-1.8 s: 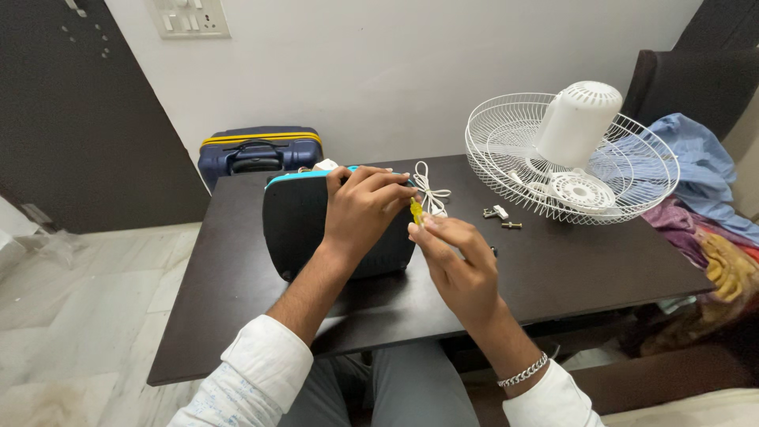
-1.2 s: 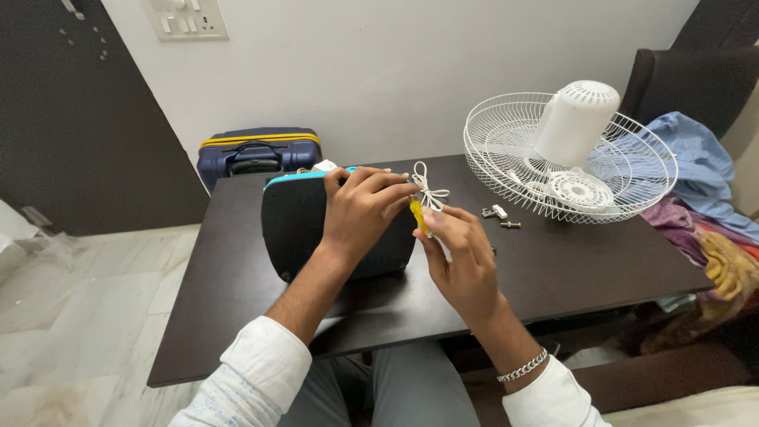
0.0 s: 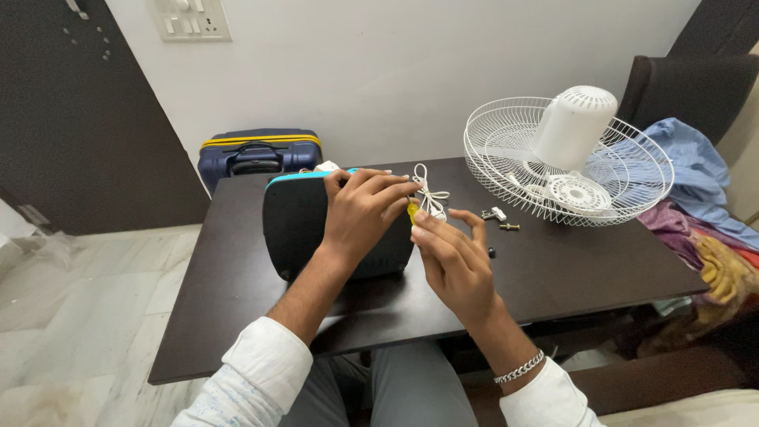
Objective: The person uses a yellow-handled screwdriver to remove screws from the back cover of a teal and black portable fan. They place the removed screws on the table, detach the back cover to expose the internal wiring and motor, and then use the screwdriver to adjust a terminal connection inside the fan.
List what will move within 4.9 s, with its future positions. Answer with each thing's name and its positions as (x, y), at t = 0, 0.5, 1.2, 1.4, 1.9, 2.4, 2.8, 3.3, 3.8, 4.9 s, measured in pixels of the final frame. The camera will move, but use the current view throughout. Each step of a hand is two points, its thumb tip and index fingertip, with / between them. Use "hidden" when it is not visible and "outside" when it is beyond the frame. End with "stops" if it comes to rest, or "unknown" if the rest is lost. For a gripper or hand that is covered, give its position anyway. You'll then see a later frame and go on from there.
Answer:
yellow-handled screwdriver: (413, 210) (414, 216) (423, 219) (414, 217) (412, 216) (412, 215) (450, 243) (446, 214) (454, 216) (519, 247)
black rubber foot with screw: hidden hidden hidden hidden hidden (406, 195) (411, 197) (417, 199) (430, 214) (501, 251)
left hand: (411, 198)/(412, 187) (412, 199)/(404, 199) (413, 198)/(405, 199) (414, 198)/(402, 200) (409, 199)/(404, 193) (405, 201)/(408, 178) (408, 200)/(404, 187) (409, 205)/(406, 193) (417, 221)/(410, 204) (457, 227)/(434, 212)
right hand: (414, 239)/(416, 231) (410, 241)/(416, 230) (413, 238)/(415, 235) (409, 240)/(414, 234) (410, 242)/(412, 238) (400, 245)/(406, 236) (432, 245)/(441, 237) (416, 208)/(422, 188) (429, 220)/(430, 213) (503, 255)/(505, 244)

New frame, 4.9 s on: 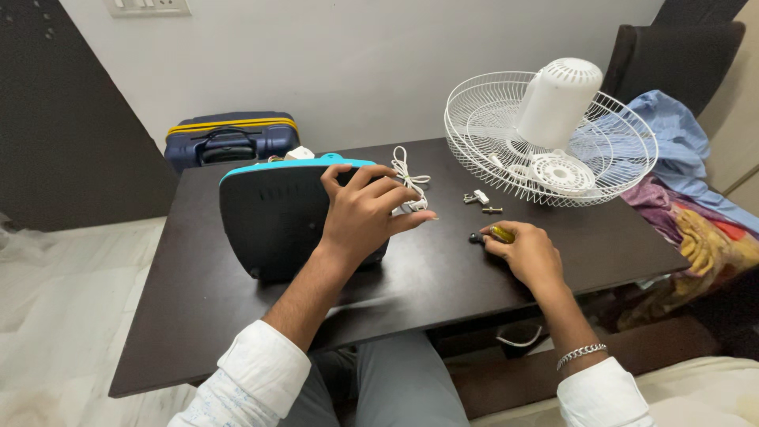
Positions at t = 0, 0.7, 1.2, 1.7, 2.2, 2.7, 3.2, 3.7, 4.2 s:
teal and black fan base: (305, 219) (314, 222) (323, 214) (348, 209) stops
yellow-handled screwdriver: (500, 234) (502, 236) (380, 291) (334, 313) (330, 309) (329, 312) (331, 313) (313, 311) (294, 297)
left hand: (433, 218)/(410, 203) (286, 196)/(243, 181) (276, 246)/(261, 221) (314, 252)/(290, 234) (313, 254)/(289, 235) (313, 256)/(289, 234) (315, 257)/(290, 235) (302, 279)/(292, 241) (300, 281)/(303, 270)
right hand: (485, 243)/(487, 231) (479, 224)/(479, 217) (350, 290)/(359, 283) (314, 313)/(326, 303) (311, 307)/(323, 296) (313, 311)/(321, 299) (315, 310)/(321, 303) (296, 305)/(302, 293) (279, 326)/(278, 300)

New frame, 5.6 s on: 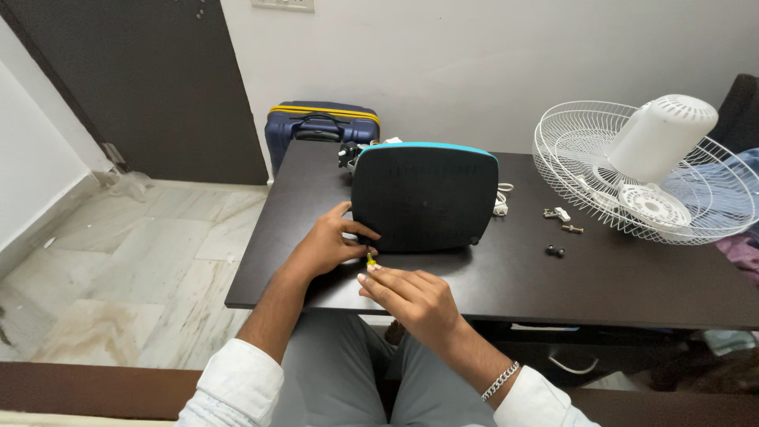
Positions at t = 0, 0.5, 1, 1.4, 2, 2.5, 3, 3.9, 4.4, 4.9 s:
right hand: (363, 292)/(362, 277) (358, 291)/(361, 272) (367, 283)/(349, 269) (363, 295)/(349, 275) (361, 304)/(347, 297) (364, 292)/(353, 281) (355, 295)/(346, 282) (363, 291)/(359, 289) (358, 305)/(348, 298) (359, 297)/(354, 292)

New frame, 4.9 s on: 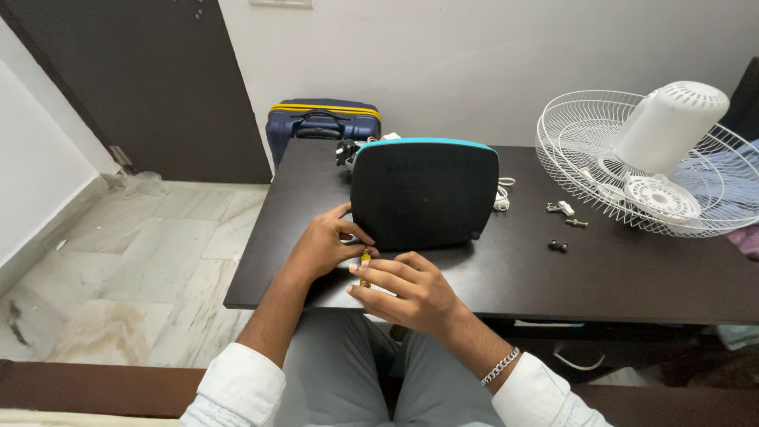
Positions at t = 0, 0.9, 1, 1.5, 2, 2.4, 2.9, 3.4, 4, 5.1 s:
yellow-handled screwdriver: (365, 266) (367, 264) (365, 270) (409, 246) (395, 250) (391, 247) (391, 248) (406, 244) (579, 244) (621, 250)
black rubber foot with screw: hidden (373, 246) (371, 244) (383, 241) (369, 243) (370, 245) (371, 248) (390, 243) (559, 242) (580, 256)
left hand: (371, 253)/(370, 239) (370, 248)/(370, 235) (369, 249)/(368, 237) (372, 252)/(372, 241) (371, 249)/(369, 235) (370, 252)/(372, 236) (369, 256)/(369, 240) (375, 258)/(374, 240) (442, 222)/(441, 212) (470, 154)/(453, 148)
right hand: (358, 296)/(353, 292) (363, 305)/(352, 304) (363, 308)/(352, 311) (392, 243)/(393, 232) (375, 254)/(379, 242) (373, 252)/(381, 240) (373, 255)/(379, 242) (390, 251)/(392, 235) (556, 246)/(559, 232) (593, 239)/(597, 234)

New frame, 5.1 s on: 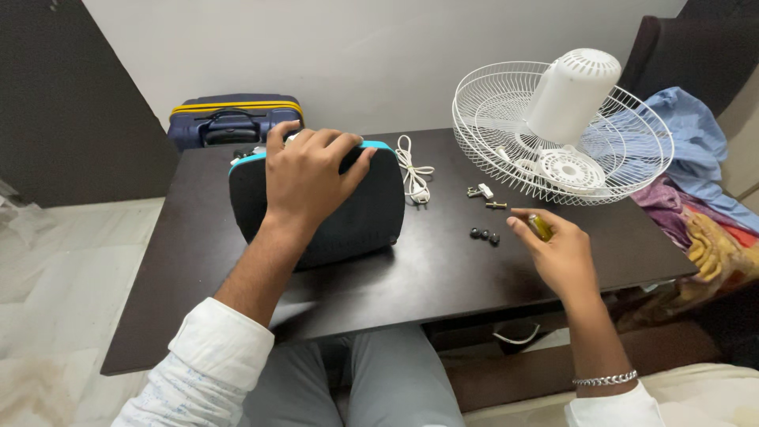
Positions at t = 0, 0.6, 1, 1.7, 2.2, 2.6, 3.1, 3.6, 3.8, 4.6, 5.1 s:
teal and black fan base: (318, 204) (300, 215) (291, 217) stops
yellow-handled screwdriver: (538, 227) (432, 281) (402, 297) (393, 297) (387, 300) (388, 291) (388, 287) (383, 289) (389, 281) (381, 275) (385, 282)
left hand: (371, 151)/(352, 146) (355, 167)/(339, 154) (347, 164)/(327, 155) (344, 166)/(326, 158) (347, 167)/(329, 159) (344, 187)/(333, 152) stops
right hand: (512, 220)/(516, 213) (415, 274)/(420, 267) (386, 287)/(396, 281) (377, 289)/(387, 285) (375, 294)/(379, 288) (374, 286)/(377, 270) (372, 287)/(381, 277) (370, 292)/(384, 287) (383, 283)/(393, 272) (371, 294)/(382, 295) (378, 288)/(392, 275)

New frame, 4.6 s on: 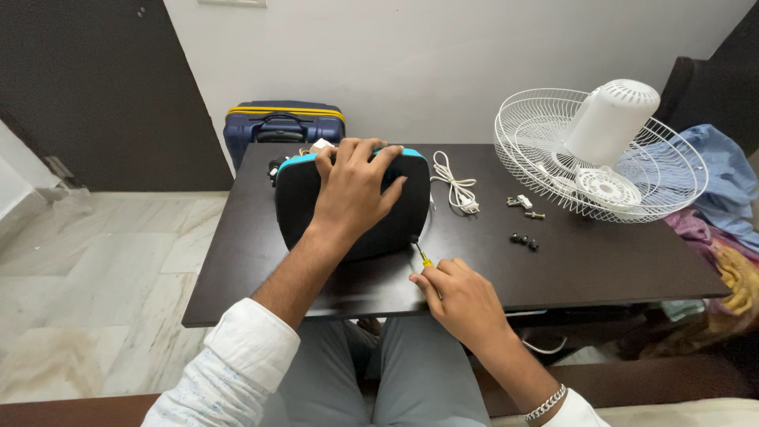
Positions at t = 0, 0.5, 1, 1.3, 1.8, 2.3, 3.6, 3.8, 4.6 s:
left hand: (401, 181)/(397, 151) (400, 180)/(396, 151) (399, 179)/(395, 150) (399, 180)/(395, 151) (398, 178)/(392, 148) (397, 178)/(392, 148) (415, 255)/(425, 251) (414, 252)/(423, 246) (364, 148)/(340, 120)
right hand: (417, 277)/(425, 281) (423, 274)/(435, 264) (441, 270)/(442, 270) (440, 273)/(436, 261) (426, 283)/(426, 262) (431, 280)/(438, 266) (430, 278)/(436, 261) (424, 282)/(436, 261) (434, 277)/(428, 267)

